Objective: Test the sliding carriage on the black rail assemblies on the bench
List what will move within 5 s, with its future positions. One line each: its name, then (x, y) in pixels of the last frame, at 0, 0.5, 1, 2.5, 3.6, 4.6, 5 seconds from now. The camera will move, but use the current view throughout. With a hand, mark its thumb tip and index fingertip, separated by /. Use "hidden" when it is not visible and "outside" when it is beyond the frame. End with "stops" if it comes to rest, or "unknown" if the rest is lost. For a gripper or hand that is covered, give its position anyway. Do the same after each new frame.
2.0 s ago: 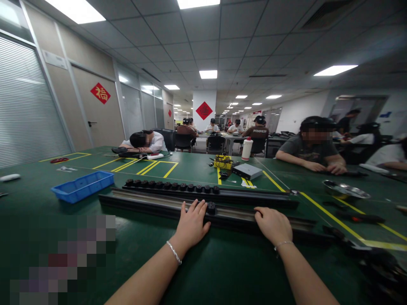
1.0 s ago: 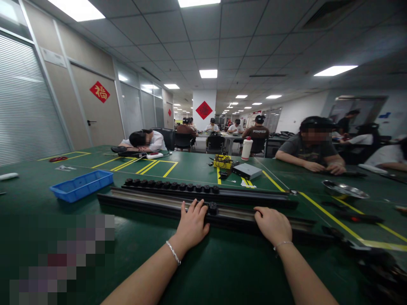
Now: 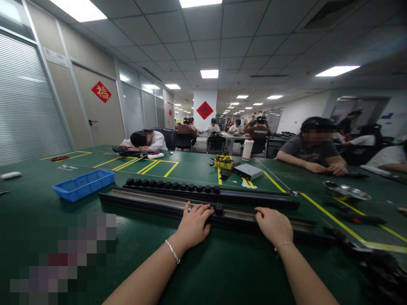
small black sliding carriage: (219, 208) (220, 209) (222, 209) (227, 210) (232, 211) (237, 211) (237, 212)
right hand: (260, 212)/(255, 211) (260, 212)/(255, 211) (256, 213)/(251, 209) (233, 219)/(232, 222) (236, 216)/(237, 222) (241, 214)/(243, 224) (242, 214)/(245, 225)

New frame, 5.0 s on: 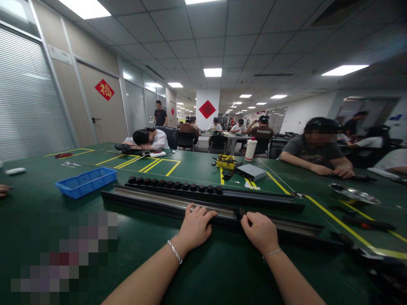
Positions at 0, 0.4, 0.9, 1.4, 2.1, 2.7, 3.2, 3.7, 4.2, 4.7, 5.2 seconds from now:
small black sliding carriage: (241, 213) (244, 214) (245, 215) (247, 215) (249, 215) (250, 214) (250, 214) (251, 213) (253, 214) stops
right hand: (246, 216)/(249, 227) (248, 216)/(251, 226) (245, 215)/(250, 226) (243, 214)/(250, 218) (246, 214)/(248, 208) (246, 214)/(250, 210) (246, 215)/(249, 211) (246, 215)/(256, 209) (248, 215)/(256, 209) (248, 215)/(259, 209) (250, 216)/(260, 209)

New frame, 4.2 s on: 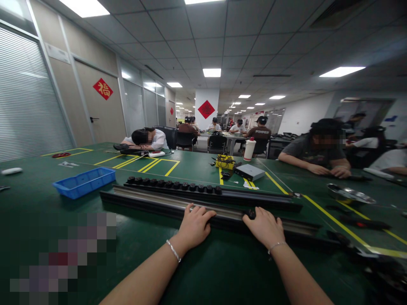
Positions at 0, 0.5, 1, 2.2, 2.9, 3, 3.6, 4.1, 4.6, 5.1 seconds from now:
small black sliding carriage: (252, 213) (253, 214) (254, 215) (263, 216) (271, 219) (272, 219) (274, 219) (276, 219) (278, 218) (281, 221)
right hand: (247, 215)/(255, 209) (247, 215)/(257, 209) (249, 215)/(259, 209) (258, 218)/(265, 210) (266, 220)/(274, 214) (266, 220)/(274, 215) (269, 220)/(277, 214) (271, 220)/(278, 212) (271, 221)/(281, 213) (276, 221)/(283, 213)

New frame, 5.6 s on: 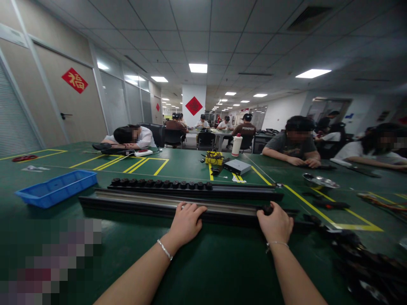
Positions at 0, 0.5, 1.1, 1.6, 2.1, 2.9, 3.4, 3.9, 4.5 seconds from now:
small black sliding carriage: (268, 209) (274, 210) (279, 210) (282, 211) (287, 212) (290, 213) (298, 215) (305, 217) (308, 218)
right hand: (262, 210)/(270, 203) (267, 211)/(279, 204) (273, 212)/(282, 204) (277, 212)/(284, 205) (282, 213)/(288, 206) (284, 213)/(290, 208) unknown

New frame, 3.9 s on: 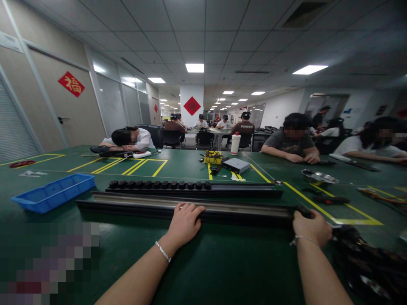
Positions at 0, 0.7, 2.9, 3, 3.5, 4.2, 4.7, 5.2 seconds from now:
black rail with silver channel: (198, 212) (198, 212) (192, 214) (192, 215) (196, 191) (197, 165) (195, 184) (194, 192)
black rail with row of black modules: (195, 190) (195, 190) (195, 190) (195, 190) (195, 190) (196, 200) (191, 218) (190, 220)
left hand: (198, 219)/(205, 210) (197, 218)/(203, 211) (192, 224)/(195, 222) (192, 222)/(195, 223) (198, 201)/(202, 204) (202, 171)/(204, 171) (199, 190)/(203, 189) (200, 197)/(205, 195)
right hand: (296, 212)/(309, 211) (303, 215)/(312, 214) (309, 209)/(322, 199) (310, 210)/(321, 202) (262, 212)/(261, 210) (216, 206)/(216, 205) (216, 229)/(216, 228) (213, 231)/(213, 230)

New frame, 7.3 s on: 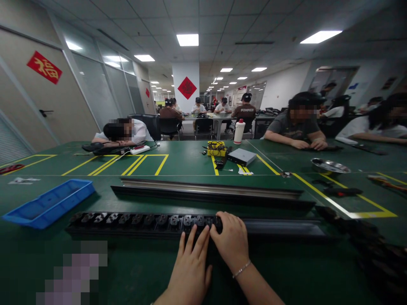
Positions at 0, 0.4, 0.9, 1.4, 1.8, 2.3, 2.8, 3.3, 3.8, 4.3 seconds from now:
small black sliding carriage: (218, 224) (218, 224) (224, 223) (225, 224) (229, 224) (230, 224) (235, 223) (241, 224) (245, 224) (246, 224)
right hand: (216, 225)/(216, 217) (218, 225)/(217, 217) (223, 225)/(221, 215) (225, 225)/(224, 215) (229, 225)/(227, 216) (231, 225)/(230, 215) (231, 224)/(236, 214) (235, 223)/(241, 214) (239, 224)/(245, 214) (241, 223)/(247, 213)

